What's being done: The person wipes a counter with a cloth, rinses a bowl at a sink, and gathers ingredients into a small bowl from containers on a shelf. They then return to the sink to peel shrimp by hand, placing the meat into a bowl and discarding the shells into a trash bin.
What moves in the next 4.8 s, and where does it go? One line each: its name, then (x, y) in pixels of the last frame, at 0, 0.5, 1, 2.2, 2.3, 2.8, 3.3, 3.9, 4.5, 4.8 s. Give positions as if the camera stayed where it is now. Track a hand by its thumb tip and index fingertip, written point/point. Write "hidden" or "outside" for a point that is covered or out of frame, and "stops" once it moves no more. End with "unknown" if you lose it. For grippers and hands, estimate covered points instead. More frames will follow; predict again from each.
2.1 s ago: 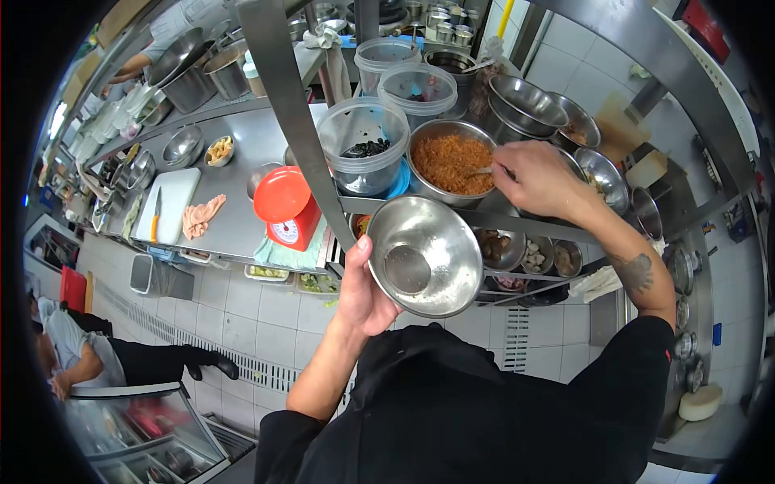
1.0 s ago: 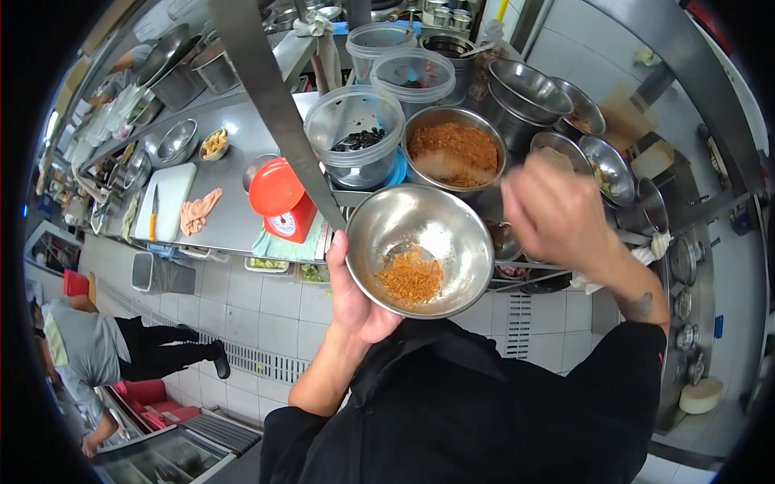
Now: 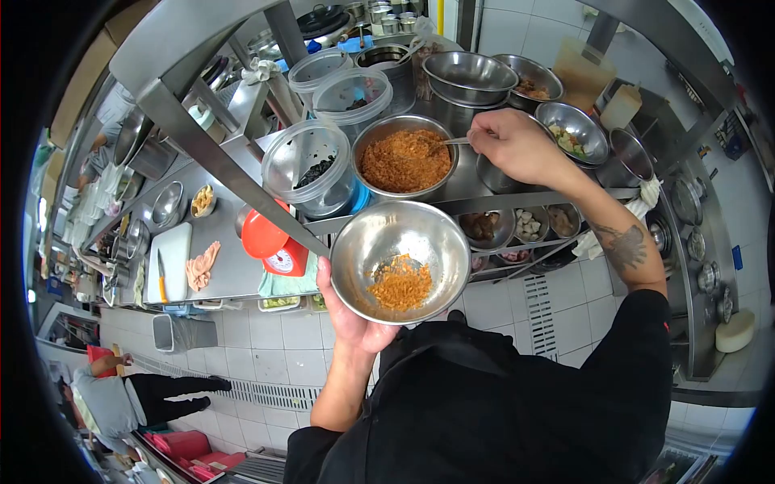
small steel mixing bowl: (400, 263) (399, 264) (439, 254) (552, 271) (551, 269) (563, 257) (580, 242) (570, 249) (494, 266) (483, 268)
steel spoon coated with fried garlic: (448, 143) (432, 186) (461, 246) (437, 150) (437, 150) (437, 150) (437, 150) (437, 150) (437, 150) (429, 155)
steel chili spoon: hidden hidden hidden (625, 154) (629, 154) (639, 170) (652, 183) (652, 169) hidden hidden
left hand: (319, 256)/(387, 229) (317, 263)/(379, 232) (359, 246)/(427, 218) (514, 230)/(530, 233) (515, 229)/(530, 231) (528, 213)/(549, 225) (539, 189)/(573, 210) (528, 214)/(561, 217) (447, 254)/(477, 237) (438, 255)/(470, 242)
right hand: (475, 134)/(485, 142) (487, 182)/(494, 187) (535, 239)/(539, 233) (645, 159)/(645, 156) (647, 157)/(647, 153) (661, 174)/(658, 179) (685, 202)/(681, 210) (666, 169)/(666, 168) (527, 73)/(530, 75) (468, 140)/(473, 133)

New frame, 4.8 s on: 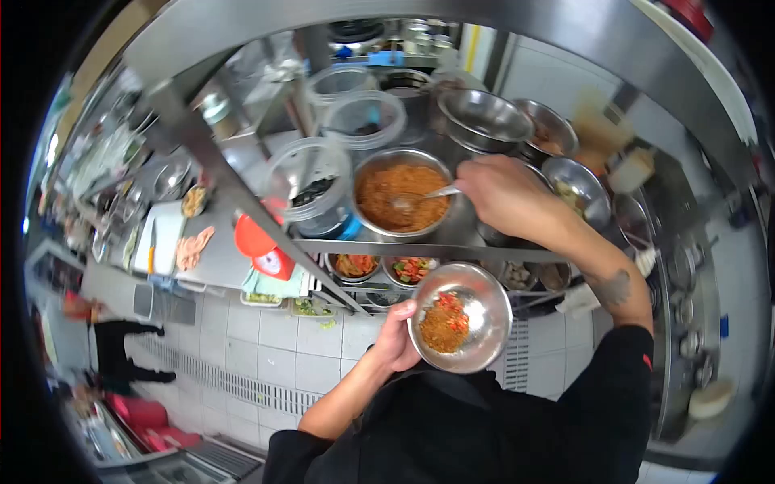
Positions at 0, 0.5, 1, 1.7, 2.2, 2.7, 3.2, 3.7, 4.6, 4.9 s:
small steel mixing bowl: (459, 317) (455, 307) (463, 304) (467, 285) (427, 318) (384, 336) (365, 336) (371, 347) (258, 381) (200, 384)
steel spoon coated with fried garlic: (427, 196) (549, 149) (542, 217) (552, 262) (557, 212) (538, 204) hidden hidden hidden hidden
empty steel bowl: (484, 117) (484, 117) (484, 117) (484, 117) (484, 117) (491, 115) (539, 187) (528, 185) stops
pinch of dark dried chilies: hidden hidden hidden hidden hidden hidden hidden hidden (254, 378) (198, 383)
left hand: (416, 299)/(453, 288) (407, 279)/(452, 270) (414, 271)/(460, 267) (403, 247)/(468, 251) (363, 292)/(418, 283) (326, 328)/(364, 305) (311, 330)/(349, 309) (318, 344)/(350, 321) (227, 377)/(252, 359) (179, 393)/(194, 372)
right hand: (468, 191)/(475, 183) (595, 171)/(596, 163) (573, 215)/(571, 223) (595, 294)/(596, 291) (605, 238)/(606, 234) (528, 106)/(537, 117) (566, 143)/(572, 150) (482, 132)/(486, 121) (239, 357)/(238, 344) (193, 360)/(198, 355)

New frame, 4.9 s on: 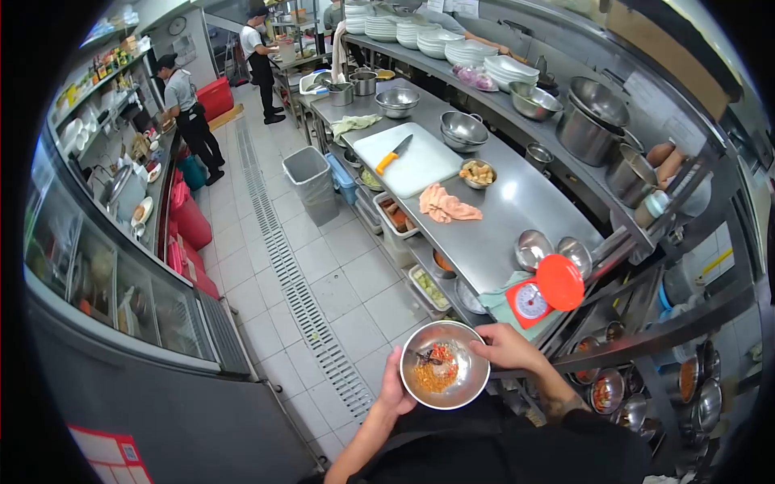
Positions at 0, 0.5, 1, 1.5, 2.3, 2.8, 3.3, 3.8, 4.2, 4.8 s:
small steel mixing bowl: (444, 364) (403, 165) (455, 118) (524, 215) (523, 202) stops
pinch of dark dried chilies: (430, 357) (399, 159) (450, 111) (521, 218) (520, 206) stops
steel colander with handles: (397, 100) (397, 100) (397, 100) (397, 100) (397, 100) (397, 100) (413, 102) (433, 107) stops
left hand: (395, 345)/(430, 341) (301, 349)/(301, 354) (294, 252)/(291, 257) (339, 106)/(337, 104) (348, 130)/(351, 121) (367, 103)/(366, 109) (397, 104)/(398, 107) (361, 129)/(362, 123) (372, 115)/(373, 111) (316, 125)/(318, 126)
right hand: (473, 344)/(471, 339) (420, 164)/(420, 168) (458, 119)/(455, 118) (517, 220)/(521, 222) (438, 212)/(455, 210) (419, 198)/(439, 196) (340, 294)/(343, 302) (385, 160)/(391, 160) (389, 157)/(398, 150) (381, 165)/(387, 157)

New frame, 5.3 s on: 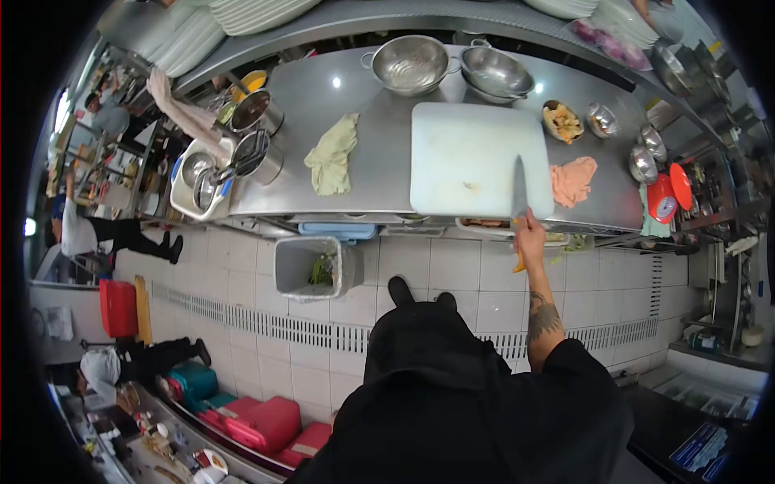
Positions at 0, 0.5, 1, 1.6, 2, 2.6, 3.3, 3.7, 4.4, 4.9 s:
pink cloth: (572, 180) (572, 180) (572, 180) (572, 180) (572, 180) (572, 180) (584, 170) (589, 196) (603, 208) hidden
orange-handled knife: (521, 212) (404, 237) (321, 262) (344, 289) (364, 298) (478, 193) (490, 172) (490, 172) hidden hidden
left hand: (349, 399)/(346, 396) (335, 390)/(336, 389) (348, 445)/(351, 444) (317, 413)/(321, 414) (310, 434)/(314, 435) (316, 359)/(318, 357) (431, 308)/(431, 312) (470, 298)/(467, 294) (614, 201)/(606, 187) (646, 283)/(639, 283)
right hand: (521, 215)/(526, 205) (404, 241)/(403, 227) (321, 268)/(316, 261) (343, 289)/(350, 293) (366, 297)/(375, 303) (495, 225)/(499, 209) (580, 165)/(590, 155) (592, 208)/(592, 201) (683, 282)/(682, 273) (711, 308)/(710, 306)

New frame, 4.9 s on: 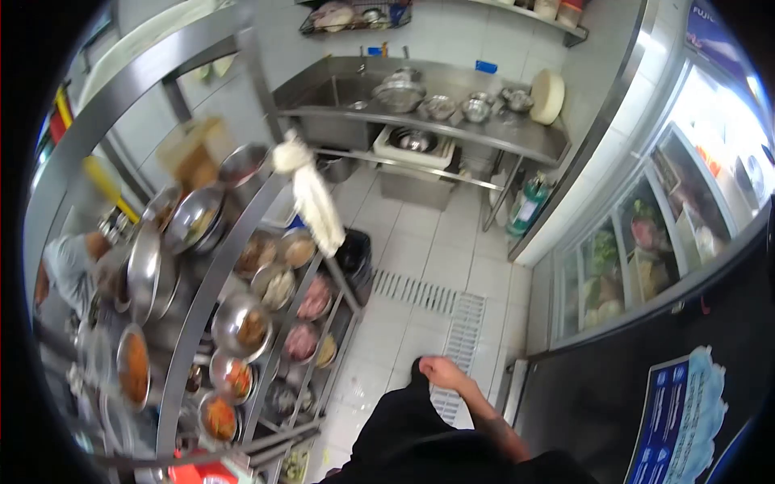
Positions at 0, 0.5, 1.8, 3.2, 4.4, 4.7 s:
raw shrimp: hidden hidden (393, 78) (413, 83) (423, 83) (428, 84)
left hand: (339, 459)/(339, 461) (392, 216)/(391, 215) (395, 78)/(393, 80) (410, 82)/(413, 83) (422, 82)/(423, 81) (424, 85)/(425, 82)
right hand: (425, 363)/(421, 362) (503, 231)/(504, 234) (394, 79)/(396, 78) (418, 85)/(419, 86) (428, 83)/(427, 86) (430, 84)/(430, 86)

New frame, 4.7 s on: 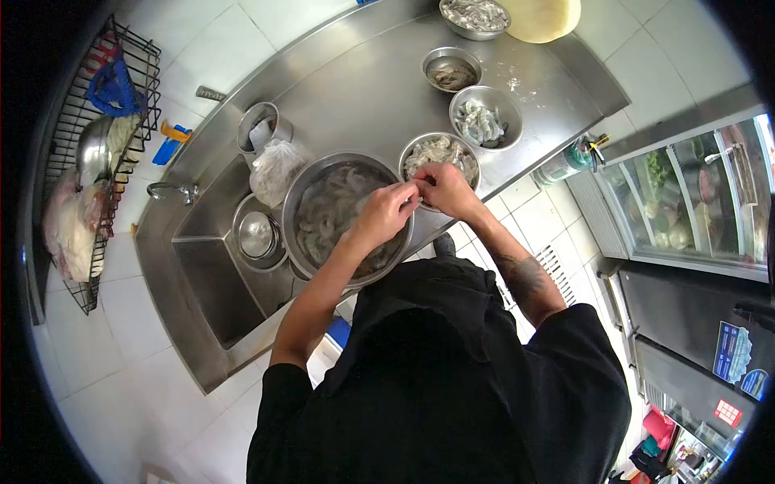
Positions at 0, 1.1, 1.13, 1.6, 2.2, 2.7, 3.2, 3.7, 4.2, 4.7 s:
raw shrimp: (417, 189) (452, 180) (452, 179) (456, 189) (455, 169) (519, 116) hidden hidden hidden hidden
raw shrimp: hidden hidden hidden hidden hidden hidden (363, 208) (353, 204) (380, 164) (382, 197)
left hand: (418, 203)/(413, 194) (437, 199)/(436, 187) (439, 198)/(439, 185) (452, 199)/(456, 193) (443, 179)/(436, 174) (400, 172)/(399, 154) (355, 204)/(351, 201) (352, 202)/(350, 195) (385, 168)/(378, 161) (371, 199)/(372, 192)
right hand: (417, 182)/(418, 182) (455, 172)/(453, 173) (458, 172)/(456, 173) (451, 175)/(446, 177) (464, 154)/(456, 158) (521, 107)/(519, 103) (373, 183)/(370, 180) (362, 205)/(357, 195) (422, 178)/(423, 168) (393, 196)/(397, 193)

